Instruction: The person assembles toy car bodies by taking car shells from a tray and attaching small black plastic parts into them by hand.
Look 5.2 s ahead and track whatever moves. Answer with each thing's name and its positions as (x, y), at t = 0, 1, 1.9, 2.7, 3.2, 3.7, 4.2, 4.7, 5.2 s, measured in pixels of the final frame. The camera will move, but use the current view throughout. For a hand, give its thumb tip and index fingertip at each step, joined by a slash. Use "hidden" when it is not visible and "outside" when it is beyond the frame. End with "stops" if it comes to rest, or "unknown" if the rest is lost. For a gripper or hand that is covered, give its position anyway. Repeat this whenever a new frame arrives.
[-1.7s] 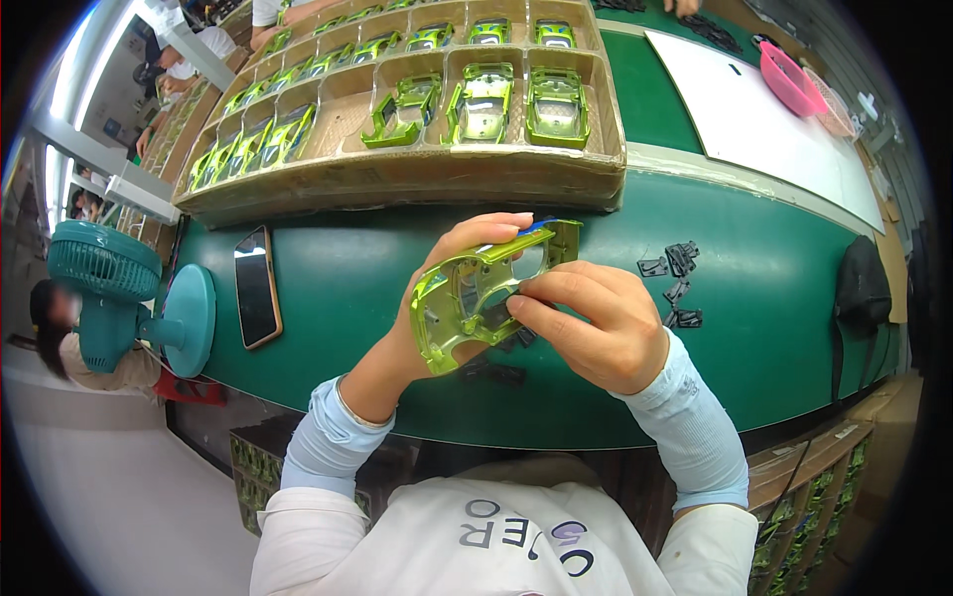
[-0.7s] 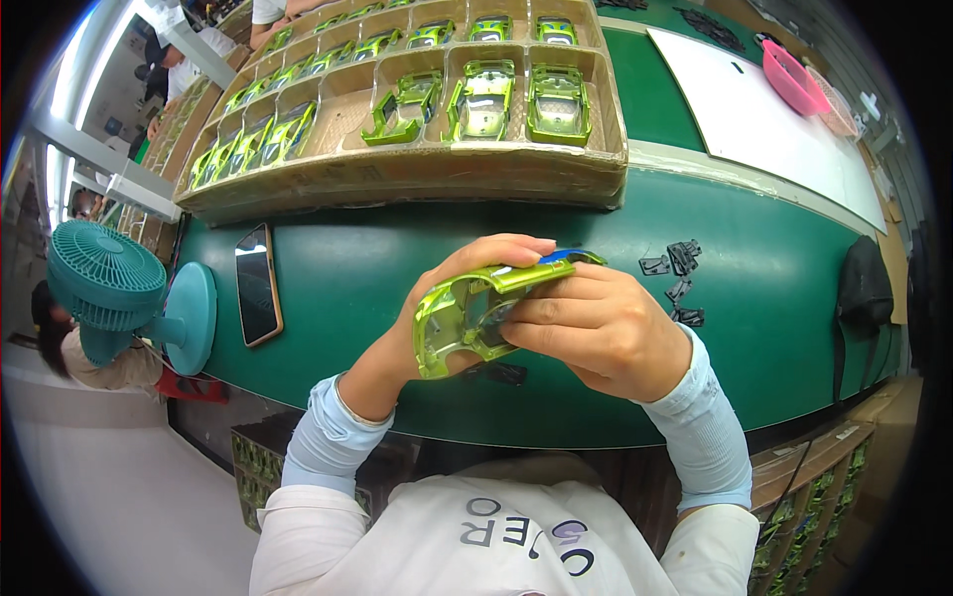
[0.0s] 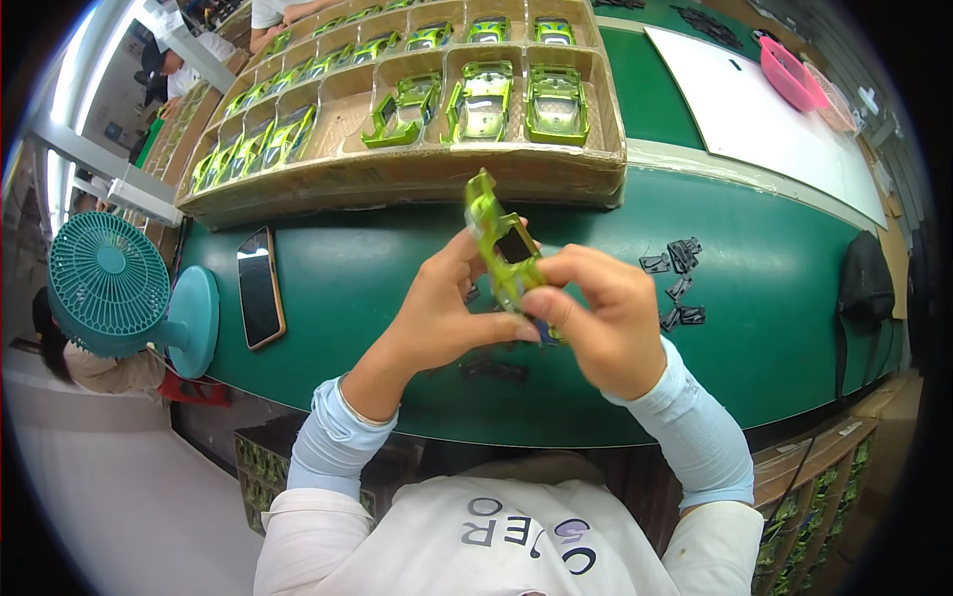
green toy car shell: (506, 256) (515, 327) (522, 390) (521, 374) (518, 360) (601, 286) (583, 252) (570, 263) (578, 268)
small black plastic part: (514, 246) hidden hidden (538, 373) (552, 367) hidden hidden hidden hidden
left hand: (539, 330)/(514, 220) (492, 285)/(498, 263) (511, 328)/(522, 306) (515, 315)/(516, 295) (496, 307)/(498, 288) (499, 285)/(523, 254) (545, 338)/(519, 231) (556, 328)/(502, 230) (561, 331)/(522, 250)
right hand: (532, 305)/(531, 272) (503, 351)/(508, 243) (530, 321)/(528, 303) (534, 296)/(534, 255) (539, 283)/(529, 271) (535, 280)/(505, 328) (527, 287)/(512, 332) (511, 308)/(497, 329) (513, 317)/(503, 345)

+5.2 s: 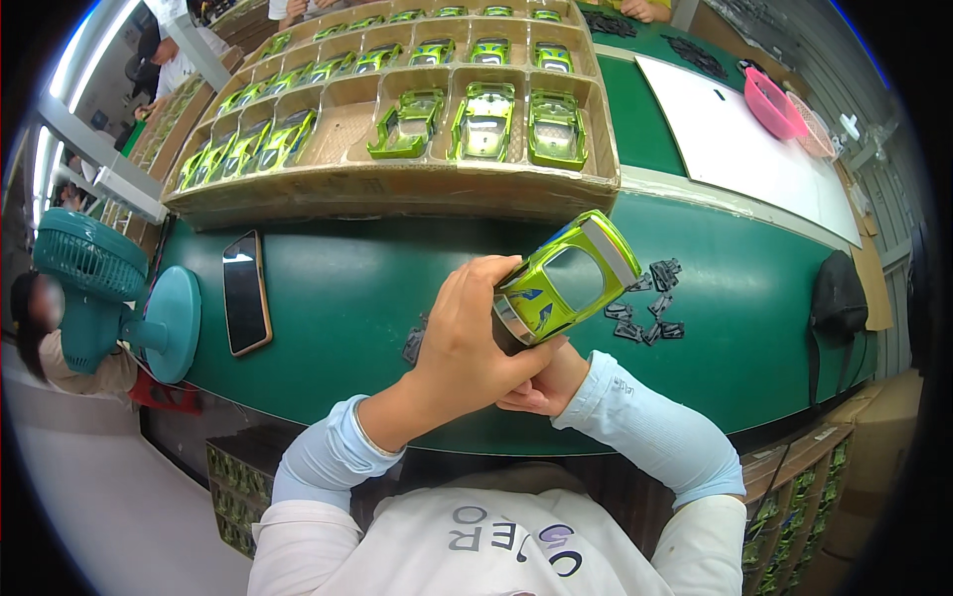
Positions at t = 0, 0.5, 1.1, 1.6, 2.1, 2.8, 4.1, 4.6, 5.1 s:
green toy car shell: (563, 283) (523, 251) (546, 277) (544, 274) (538, 254) (330, 132) stops
green toy car shell: (286, 140) (286, 140) (286, 140) (286, 140) (286, 140) (265, 144) (489, 337) (479, 306) (485, 316)
small black plastic part: hidden hidden hidden hidden hidden hidden (534, 305) (518, 299) (502, 299)
left hand: (550, 341)/(518, 263) (511, 307)/(473, 235) (517, 330)/(500, 253) (518, 327)/(500, 250) (537, 317)/(505, 230) (303, 104)/(289, 117) (469, 286)/(522, 303) (507, 369)/(505, 284) (522, 385)/(493, 284)
right hand: (503, 327)/(494, 354) (551, 303)/(527, 257) (536, 345)/(523, 286) (544, 338)/(547, 288) (549, 292)/(537, 247) (534, 289)/(528, 286) (554, 300)/(553, 287) (535, 309)/(540, 298) (520, 313)/(525, 307)

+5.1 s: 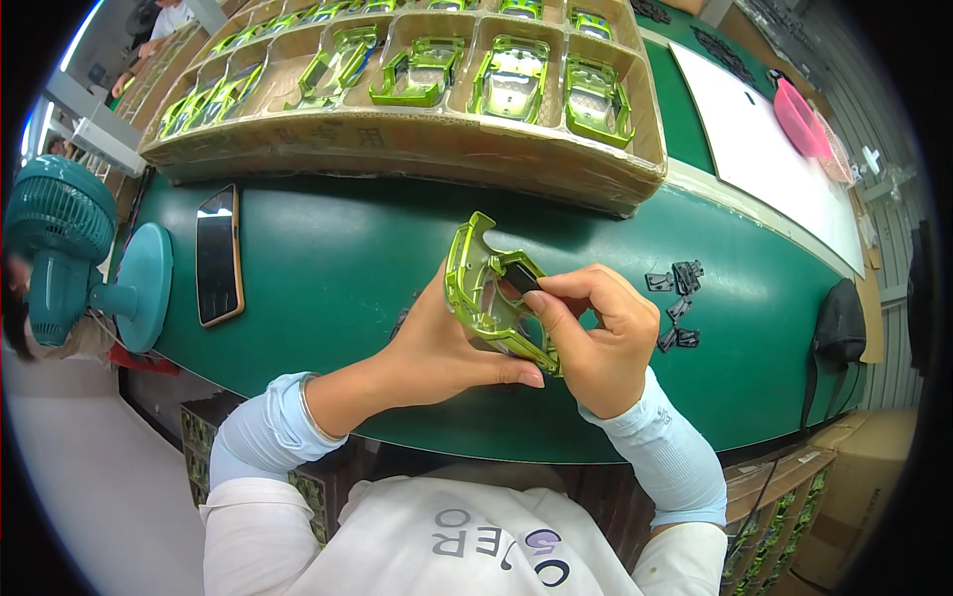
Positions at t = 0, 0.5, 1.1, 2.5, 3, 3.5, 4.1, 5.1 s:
green toy car shell: (500, 297) (499, 299) (501, 300) (533, 301) (542, 310) (539, 291) (564, 258) (494, 296)
left hand: (537, 383)/(511, 259) (538, 388)/(507, 250) (538, 382)/(515, 263) (547, 372)/(528, 290) (559, 390)/(545, 291) (550, 357)/(549, 263) (566, 326)/(557, 207) (428, 226)/(502, 220)
right hand: (541, 297)/(549, 291) (542, 301)/(550, 295) (535, 301)/(546, 295) (545, 287)/(553, 281) (543, 294)/(566, 297) (533, 277)/(553, 277) (562, 258)/(561, 260) (531, 284)/(531, 283)

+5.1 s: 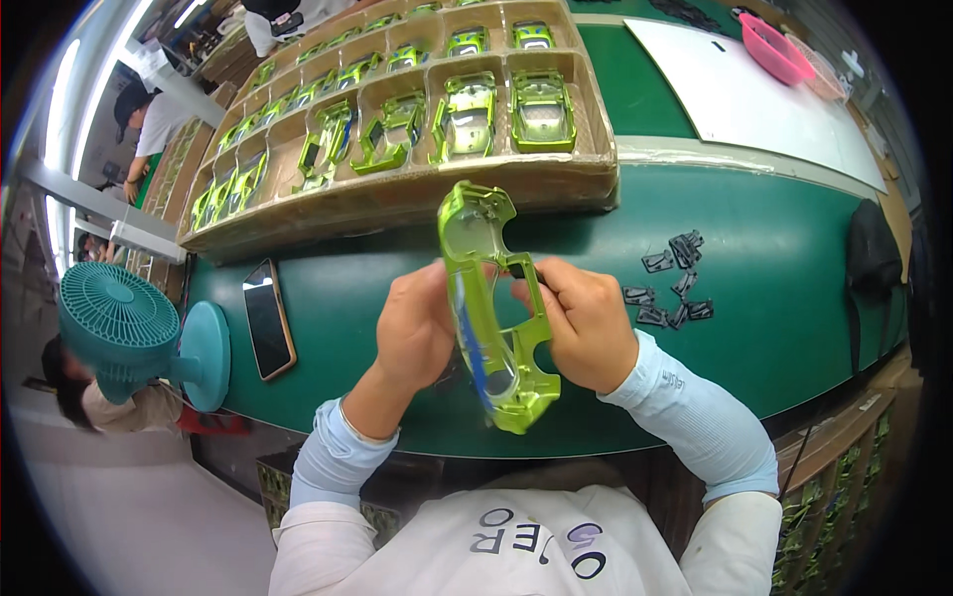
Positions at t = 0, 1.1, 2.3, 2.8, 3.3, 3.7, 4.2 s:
green toy car shell: (494, 305) (472, 312) (471, 321) (482, 338) (492, 339) (491, 328) (515, 303)
small black plastic part: hidden hidden (550, 298) (495, 360) (497, 369) (496, 356) hidden
left hand: (423, 260)/(488, 239) (487, 300)/(498, 259) (523, 351)/(475, 260) (526, 376)/(492, 289) (516, 369)/(513, 297) (516, 358)/(507, 282) (531, 350)/(477, 244)
right hand: (525, 288)/(528, 287) (491, 323)/(500, 345) (564, 298)/(561, 275) (543, 364)/(519, 349) (546, 371)/(512, 360) (543, 379)/(504, 356) (522, 319)/(519, 291)

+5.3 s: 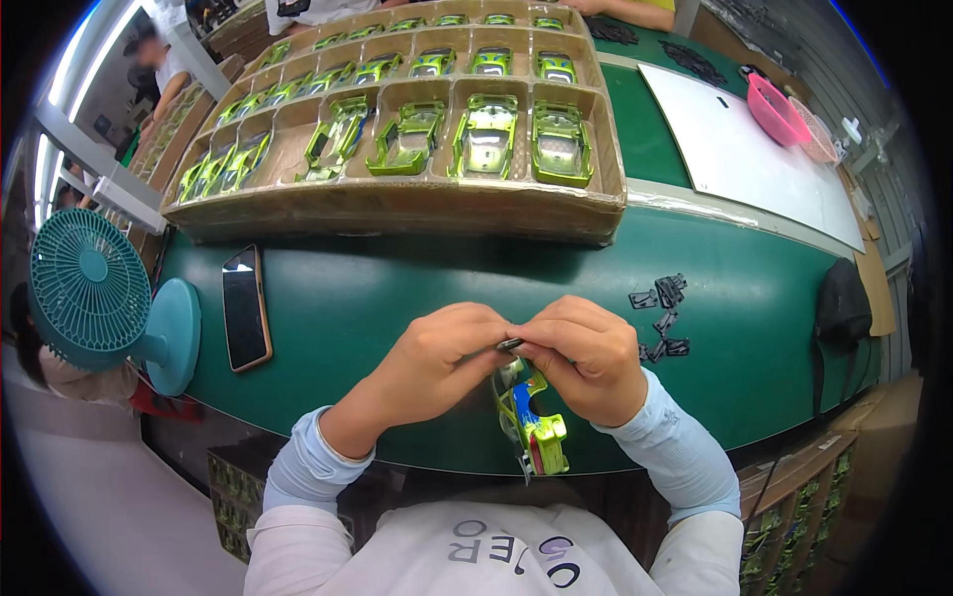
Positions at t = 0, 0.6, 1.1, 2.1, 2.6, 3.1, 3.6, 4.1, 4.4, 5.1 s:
green toy car shell: (527, 408) (536, 422) (510, 415) (511, 433) (523, 398) (533, 407) (569, 318) (529, 288) (527, 290) (523, 301)
small black plastic part: hidden hidden (535, 413) (544, 408) (548, 406) (556, 411) hidden hidden hidden hidden
left hand: (499, 355)/(511, 337) (511, 364)/(525, 345) (503, 354)/(514, 328) (490, 385)/(509, 365) (484, 365)/(487, 348) (505, 399)/(498, 337) (539, 392)/(532, 298) (519, 364)/(476, 281) (527, 372)/(472, 290) (536, 390)/(477, 304)
right hand: (525, 350)/(520, 330) (531, 360)/(540, 343) (541, 304)/(525, 296) (523, 387)/(526, 369) (533, 327)/(528, 335) (533, 318)/(520, 326) (511, 340)/(494, 389) (585, 295)/(522, 278) (583, 279)/(537, 292) (571, 313)/(519, 300)

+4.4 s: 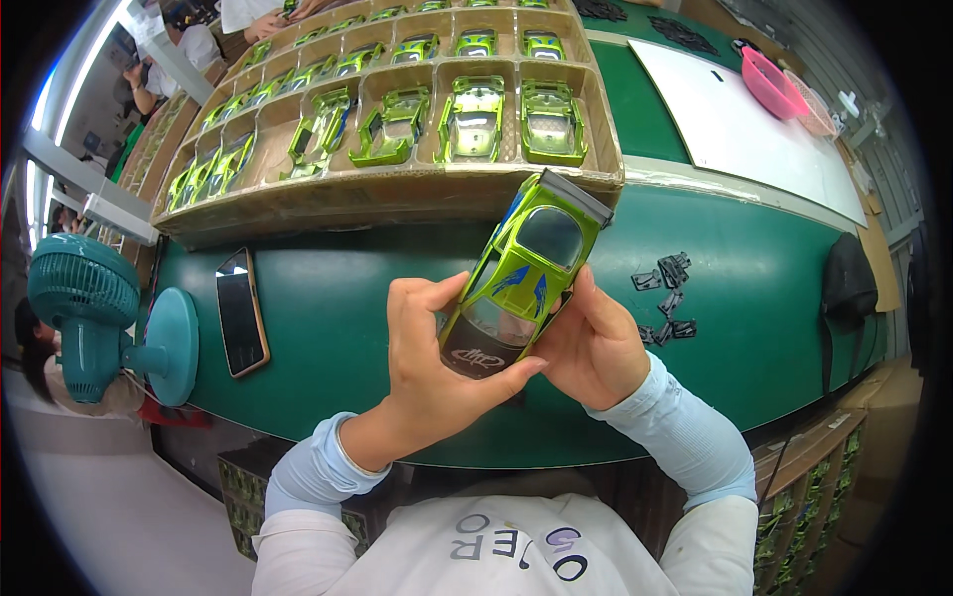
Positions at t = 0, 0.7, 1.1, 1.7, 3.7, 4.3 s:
green toy car shell: (523, 276) (517, 287) (524, 299) (504, 313) (270, 149) (270, 149)
green toy car shell: (229, 165) (229, 165) (229, 165) (229, 165) (233, 160) (376, 266)
left hand: (529, 361)/(465, 278) (538, 380)/(472, 293) (456, 279)/(503, 284) (461, 299)/(515, 283) (242, 161)/(219, 157) (292, 233)/(374, 209)
right hand: (582, 261)/(534, 277) (571, 298)/(516, 286) (592, 282)/(526, 280) (577, 287)/(508, 281) (491, 338)/(492, 322) (496, 333)/(494, 321)

